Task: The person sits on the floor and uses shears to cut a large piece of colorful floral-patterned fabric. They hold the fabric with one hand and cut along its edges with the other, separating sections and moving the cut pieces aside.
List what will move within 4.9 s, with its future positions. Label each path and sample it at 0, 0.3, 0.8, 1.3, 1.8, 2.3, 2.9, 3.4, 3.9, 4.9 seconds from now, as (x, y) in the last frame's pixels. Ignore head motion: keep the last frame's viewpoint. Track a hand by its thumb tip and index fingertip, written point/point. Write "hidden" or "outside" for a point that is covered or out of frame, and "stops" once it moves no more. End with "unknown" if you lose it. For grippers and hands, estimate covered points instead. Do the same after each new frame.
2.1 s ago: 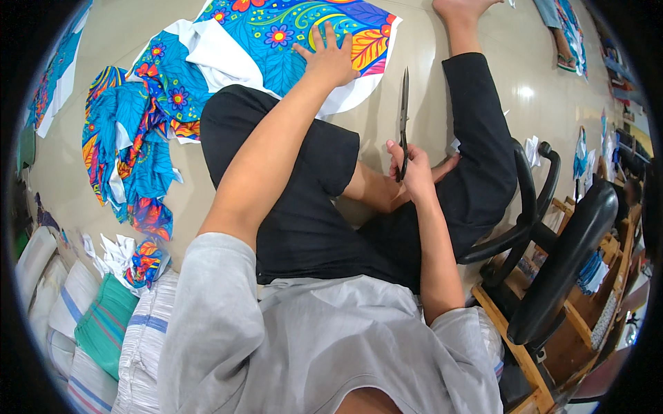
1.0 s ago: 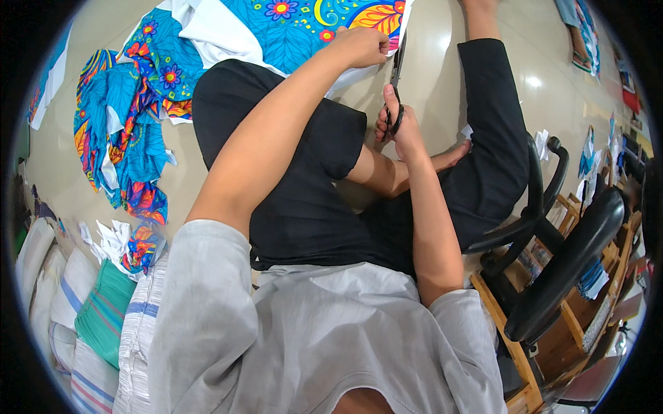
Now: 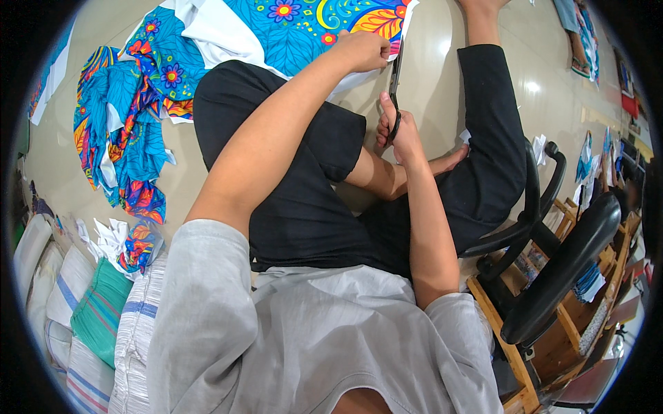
black tailor shears: (394, 93) (393, 95) (395, 81) (394, 79) (394, 77) (396, 75) (397, 71) (397, 65) (397, 63) (403, 53)
right hand: (385, 93)/(390, 125) (382, 96)/(388, 127) (388, 84)/(386, 117) (384, 80)/(384, 113) (383, 78)/(386, 110) (389, 77)/(388, 112) (391, 75)/(389, 109) (388, 67)/(390, 100) (383, 62)/(389, 92) (392, 49)/(395, 78)

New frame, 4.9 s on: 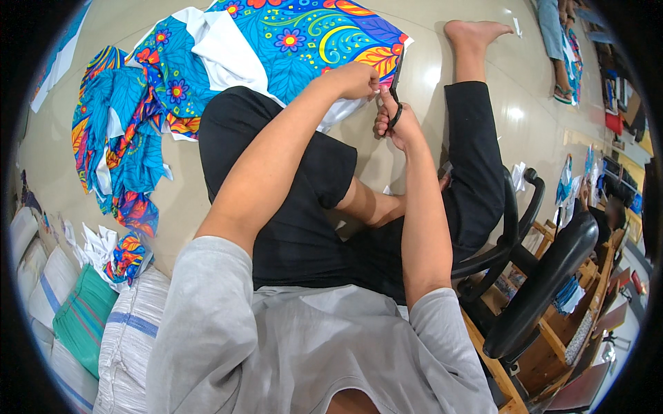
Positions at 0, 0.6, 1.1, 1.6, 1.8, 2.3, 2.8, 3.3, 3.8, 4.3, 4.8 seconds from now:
black tailor shears: (395, 89) (392, 70) (390, 70) (388, 69) (388, 69) (413, 155) (416, 179) (392, 162) (370, 164) (365, 134) (367, 131)
colorful floral fabric with white edges: (270, 59) (269, 51) (268, 52) (268, 53) (268, 52) (271, 51) (304, 71) (283, 15) (251, 44) (247, 57) hidden
left hand: (372, 90)/(369, 87) (362, 63)/(357, 57) unknown
right hand: (385, 85)/(386, 113) (393, 61)/(380, 91) (388, 61)/(378, 88) (384, 59)/(379, 87) (386, 60)/(378, 87) (423, 145)/(401, 169) (423, 184)/(398, 208) (384, 173)/(374, 197) (363, 174)/(368, 201) (363, 143)/(372, 174) (362, 140)/(372, 170)

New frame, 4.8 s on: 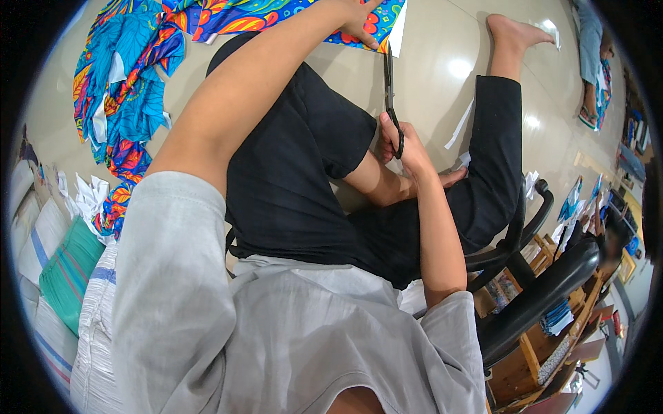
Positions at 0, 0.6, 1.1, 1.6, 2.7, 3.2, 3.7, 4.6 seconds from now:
black tailor shears: (390, 103) (390, 102) (390, 103) (390, 102) (389, 83) (388, 83) (388, 82) (394, 71)
colorful floral fabric with white edges: hidden hidden (272, 12) (275, 11) (290, 7) stops
right hand: (383, 112)/(388, 146) (382, 111)/(388, 144) (380, 114)/(388, 144) (385, 111)/(388, 144) (381, 87)/(377, 121) (377, 84)/(377, 118) (376, 84)/(376, 117) (383, 75)/(382, 107)

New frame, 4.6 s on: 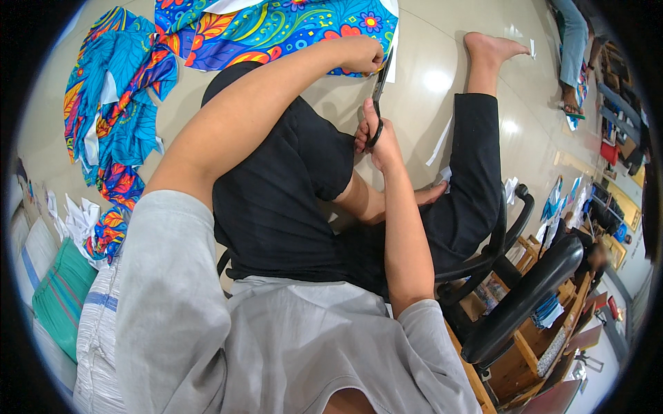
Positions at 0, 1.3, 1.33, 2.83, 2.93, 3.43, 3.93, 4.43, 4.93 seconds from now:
black tailor shears: (377, 95) (383, 85) (383, 84) (398, 69) (395, 99) (431, 162) (420, 155) (396, 150) (392, 119)
colorful floral fabric with white edges: (280, 29) (279, 31) (278, 30) (276, 23) (278, 22) (304, 48) (340, 55) (343, 59) (342, 60)
left hand: (374, 68)/(371, 67) (377, 72)/(374, 71) (377, 71)/(374, 71) (376, 61)/(372, 56) (368, 54)/(371, 41) (374, 188)/(375, 178) (319, 69)/(340, 22) (385, 92)/(387, 79) (390, 85)/(389, 80)
right hand: (367, 99)/(366, 130) (374, 80)/(374, 112) (374, 79)/(374, 112) (391, 72)/(390, 104) (393, 100)/(392, 133) (427, 163)/(411, 186) (409, 159)/(399, 183) (389, 152)/(376, 180) (387, 122)/(376, 152)

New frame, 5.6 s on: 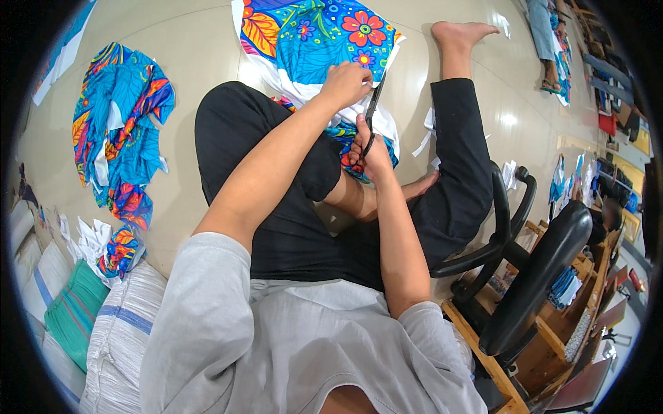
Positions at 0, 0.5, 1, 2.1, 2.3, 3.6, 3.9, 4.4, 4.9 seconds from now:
black tailor shears: (371, 112) (373, 106) (373, 104) (380, 87) (379, 86) (386, 81) (385, 86) (394, 123) (374, 103)
colorful floral fabric with white edges: (319, 70) (318, 70) (319, 69) (320, 69) (319, 69) (327, 59) (321, 51) (304, 73) (305, 76)
left hand: (368, 87)/(367, 83) (368, 87)/(366, 83) (368, 86)/(366, 82) (365, 84)/(365, 81) (366, 86)/(366, 81) (363, 74)/(361, 67) (348, 60)/(348, 54) (338, 86)/(323, 72) (361, 66)/(358, 59)
right hand: (361, 115)/(361, 143) (365, 109)/(363, 139) (360, 103)/(359, 130) (370, 83)/(366, 110) (368, 83)/(366, 110) (383, 76)/(383, 102) (387, 86)/(384, 115) (388, 122)/(380, 150) (369, 103)/(367, 131)

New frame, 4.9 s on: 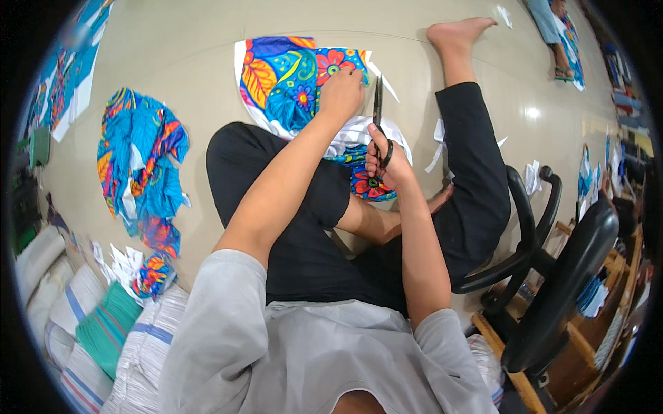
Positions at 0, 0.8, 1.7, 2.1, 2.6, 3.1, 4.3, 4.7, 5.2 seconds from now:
black tailor shears: (377, 124) (376, 124) (379, 116) (385, 113) (386, 112) (385, 112) (376, 108) (371, 99) (370, 100)
left hand: (362, 86)/(358, 79) (352, 75)/(352, 70) (360, 80)/(361, 74) stops
right hand: (371, 125)/(374, 153) (371, 123)/(373, 151) (373, 119)/(380, 149) (378, 117)/(387, 146) (378, 116)/(389, 143) (375, 116)/(387, 142) (370, 108)/(379, 136) (366, 96)/(372, 126) (362, 96)/(368, 124)

